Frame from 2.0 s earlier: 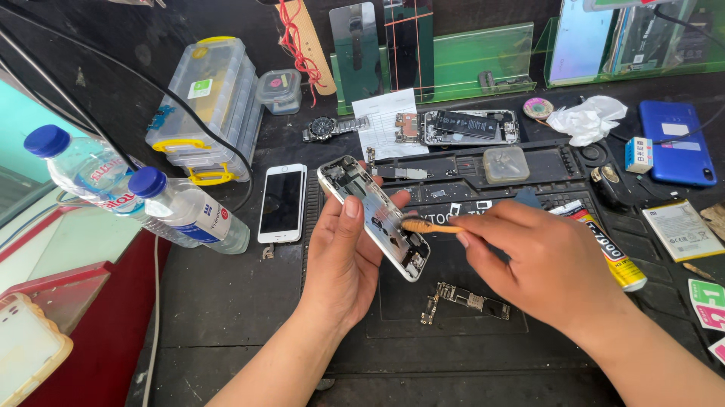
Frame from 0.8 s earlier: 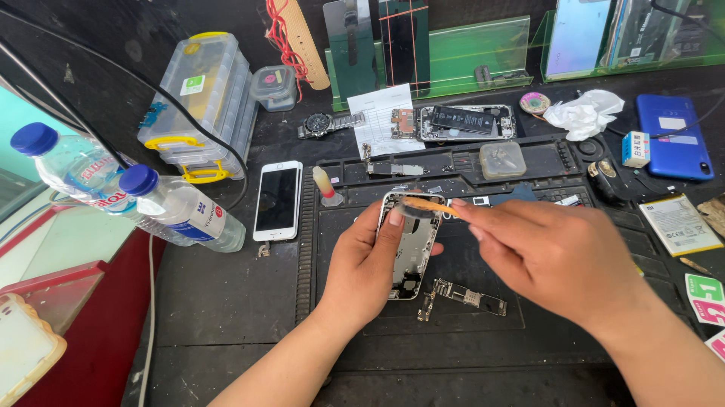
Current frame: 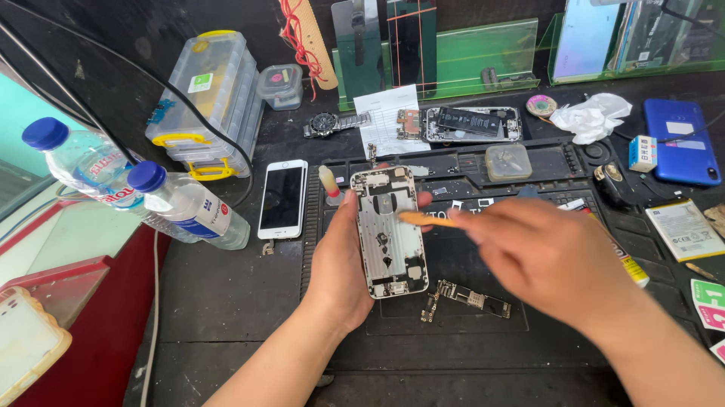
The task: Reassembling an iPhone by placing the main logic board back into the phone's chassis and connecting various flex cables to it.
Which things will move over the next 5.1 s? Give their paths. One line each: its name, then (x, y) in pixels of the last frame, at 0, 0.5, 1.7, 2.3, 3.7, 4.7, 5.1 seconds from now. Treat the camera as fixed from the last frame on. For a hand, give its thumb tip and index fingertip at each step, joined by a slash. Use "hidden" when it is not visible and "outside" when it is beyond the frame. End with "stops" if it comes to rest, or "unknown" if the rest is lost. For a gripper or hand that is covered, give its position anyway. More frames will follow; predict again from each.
white iPhone chassis: (390, 233) (378, 228) (374, 228) (366, 226) (377, 248) (406, 291) (406, 291)
orange toothbrush: (455, 223) (439, 226) (466, 208) (501, 255) (543, 216) stops
iPhone logic board: (469, 297) (469, 297) (469, 297) (469, 297) (470, 300) (444, 223) (423, 226)
left hand: (352, 195)/(408, 185) (347, 190)/(392, 173) (365, 194)/(365, 150) (352, 214)/(356, 146) (368, 256)/(338, 215) (405, 227)/(425, 197) (371, 210)/(441, 204)
right hand: (482, 236)/(453, 218) (469, 235)/(445, 222) (486, 220)/(473, 205) (490, 255)/(486, 233) (497, 311)/(500, 299) (459, 259)/(454, 230) (432, 263)/(443, 242)

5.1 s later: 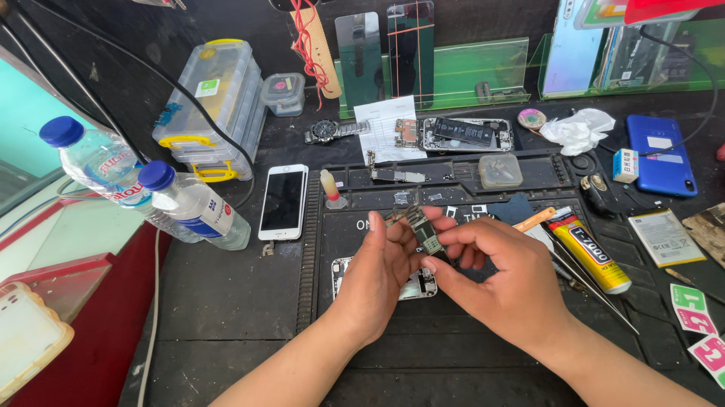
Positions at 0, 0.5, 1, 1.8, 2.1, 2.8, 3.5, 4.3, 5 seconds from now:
orange toothbrush: (526, 224) (489, 243) (510, 188) (474, 224) (467, 234) (484, 218) (440, 256) (444, 256) (460, 230)
iPhone logic board: (421, 230) (411, 245) (414, 257) (421, 274) (418, 276) (406, 258) (397, 249) (388, 243) (402, 260)
left hand: (372, 214)/(438, 211) (355, 208)/(434, 197) (356, 204)/(418, 186) (361, 208)/(453, 214) (352, 206)/(451, 208) (327, 200)/(435, 202) (311, 204)/(418, 192) (298, 199)/(406, 186) (338, 202)/(440, 208)
right hand: (429, 266)/(440, 246) (479, 244)/(482, 237) (530, 194)/(518, 186) (491, 224)/(488, 215) (486, 239)/(483, 227) (499, 218)/(500, 212) (450, 261)/(450, 252) (452, 262)/(451, 253) (462, 233)/(458, 224)

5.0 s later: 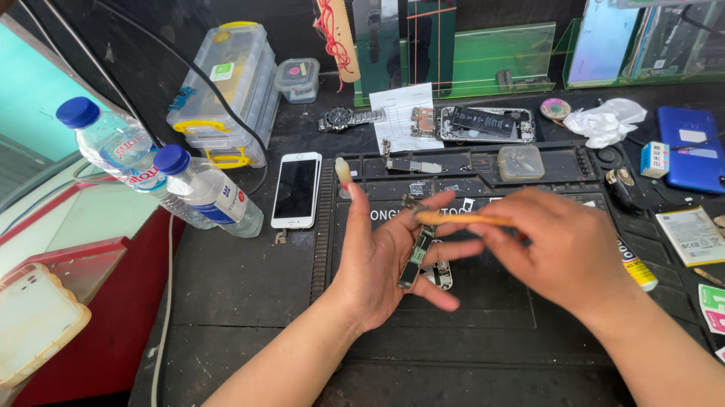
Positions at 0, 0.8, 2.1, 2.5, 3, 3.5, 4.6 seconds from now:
orange toothbrush: (480, 219) (512, 207) (482, 203) (477, 202) (458, 246) (447, 260) (464, 209)
iPhone logic board: (419, 249) (443, 220) (409, 229) (413, 232) (404, 225) (398, 223) (410, 236)
left hand: (354, 188)/(458, 197) (441, 229)/(435, 191) (347, 182)/(432, 181) (353, 184)/(438, 186) (335, 178)/(426, 180) (327, 175)/(418, 173) (345, 185)/(437, 187)
right hand: (480, 223)/(476, 214) (471, 220)/(469, 222) (490, 214)/(484, 202) (488, 214)/(480, 198) (472, 254)/(463, 247) (463, 265)/(456, 263) (479, 218)/(474, 208)

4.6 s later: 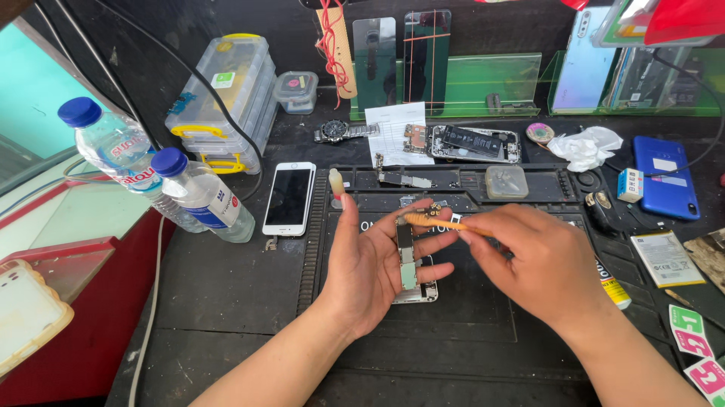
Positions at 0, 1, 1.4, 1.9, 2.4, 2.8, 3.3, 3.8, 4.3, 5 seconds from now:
white iPhone chassis: (417, 292) (417, 292) (417, 292) (383, 283) (395, 261) (427, 265) (429, 267) (431, 257) (423, 256) (429, 252)
orange toothbrush: (458, 225) (592, 278) stops
iPhone logic board: (406, 249) (416, 242) (505, 203) (530, 192) (496, 203) (480, 221) (465, 235) (469, 232) (480, 221) (478, 230)
left hand: (345, 196)/(433, 202) (408, 226)/(408, 179) (389, 211)/(402, 181) (350, 332)/(353, 252) (368, 277)/(396, 215) (401, 228)/(400, 191) (404, 228)/(398, 192) (420, 239)/(440, 218) (421, 252)/(430, 212) (433, 276)/(423, 212)
right hand: (472, 234)/(467, 224) (421, 273)/(424, 255) (492, 226)/(492, 219) (513, 210)/(517, 199) (494, 221)/(499, 226) (480, 230)/(461, 232) (465, 244)/(455, 259) (470, 243)/(471, 265) (482, 240)/(491, 211) (494, 231)/(498, 225)

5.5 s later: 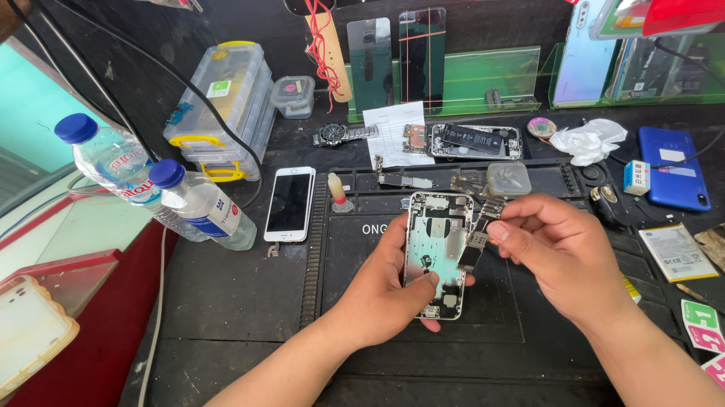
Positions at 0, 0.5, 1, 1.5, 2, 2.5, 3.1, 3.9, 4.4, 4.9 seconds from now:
white iPhone chassis: (436, 256) (439, 258) (439, 259) (438, 257) (438, 256) (435, 261) (420, 265) (422, 263) (423, 267) (427, 277)
iPhone logic board: (480, 228) (462, 243) (461, 243) (460, 245) (459, 246) (455, 251) (443, 256) (441, 255) (438, 257) (440, 261)
left hand: (440, 277)/(440, 222) (442, 279)/(447, 220) (439, 279)/(445, 223) (438, 278)/(444, 221) (439, 276)/(445, 222) (431, 254)/(434, 225) (397, 221)/(424, 218) (407, 228)/(431, 240) (408, 231)/(408, 263) (416, 238)/(413, 269)
right hand: (497, 232)/(499, 220) (477, 241)/(481, 229) (476, 237)/(478, 226) (473, 241)/(475, 230) (471, 242)/(473, 229) (464, 252)/(467, 234) (453, 261)/(458, 248) (451, 262)/(460, 235) (448, 263)/(455, 231) (442, 269)/(438, 231)

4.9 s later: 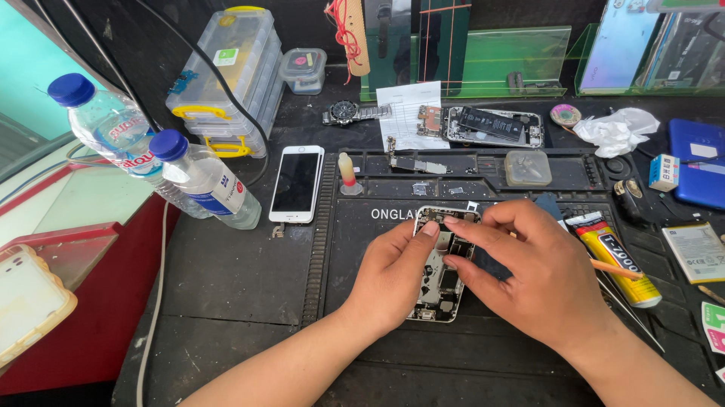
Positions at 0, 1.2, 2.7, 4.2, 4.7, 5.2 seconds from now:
white iPhone chassis: (439, 267) (440, 269) (465, 244) (459, 247) (461, 266) (458, 267)
iPhone logic board: (454, 251) (454, 264) (484, 234) (478, 245) (479, 264) (473, 265)
left hand: (430, 226)/(425, 258) (425, 219)/(415, 259) (462, 274)/(445, 178) (463, 267)/(447, 192) (438, 236)/(456, 218) (433, 236)/(449, 238)
right hand: (456, 260)/(454, 220) (459, 254)/(465, 217) (514, 206)/(491, 181) (486, 237)/(485, 198) (479, 257)/(476, 225) (471, 262)/(460, 235)

